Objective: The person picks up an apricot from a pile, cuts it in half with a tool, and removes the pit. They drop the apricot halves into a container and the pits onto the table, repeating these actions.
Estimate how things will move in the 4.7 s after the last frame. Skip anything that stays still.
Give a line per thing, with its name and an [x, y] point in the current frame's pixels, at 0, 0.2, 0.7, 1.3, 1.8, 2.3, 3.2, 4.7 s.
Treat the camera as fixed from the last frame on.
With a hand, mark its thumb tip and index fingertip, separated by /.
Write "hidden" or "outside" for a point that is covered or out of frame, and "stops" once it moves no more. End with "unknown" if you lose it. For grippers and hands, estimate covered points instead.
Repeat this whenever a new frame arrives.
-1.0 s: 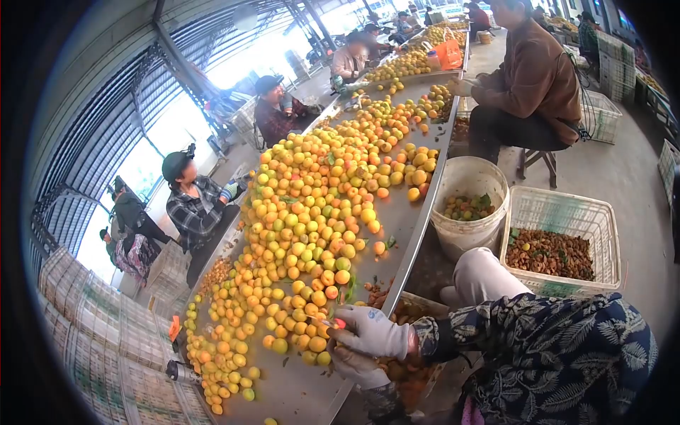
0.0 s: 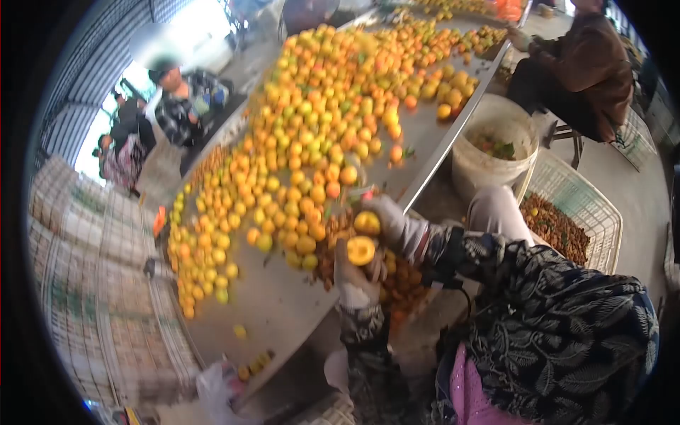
curved knife with red handle: [362, 190] [372, 192] [353, 198] [333, 195] [334, 189] [308, 229] [342, 169] [311, 209]
yellow apricot: [363, 240] [374, 245] [359, 255] [360, 264] [358, 267] [356, 270] hidden hidden
left hand: [335, 240]/[364, 237] [354, 241]/[364, 237] [361, 249]/[352, 239] [373, 252]/[351, 241] [352, 246]/[351, 242] [368, 256]/[348, 247] [345, 238]/[346, 236] [283, 276]/[299, 259]
right hand: [353, 217]/[352, 212] [364, 222]/[361, 219] [344, 209]/[343, 212] [319, 214]/[325, 227] [317, 210]/[320, 221] [305, 252]/[323, 257] [326, 185]/[328, 196] [316, 225]/[324, 219]

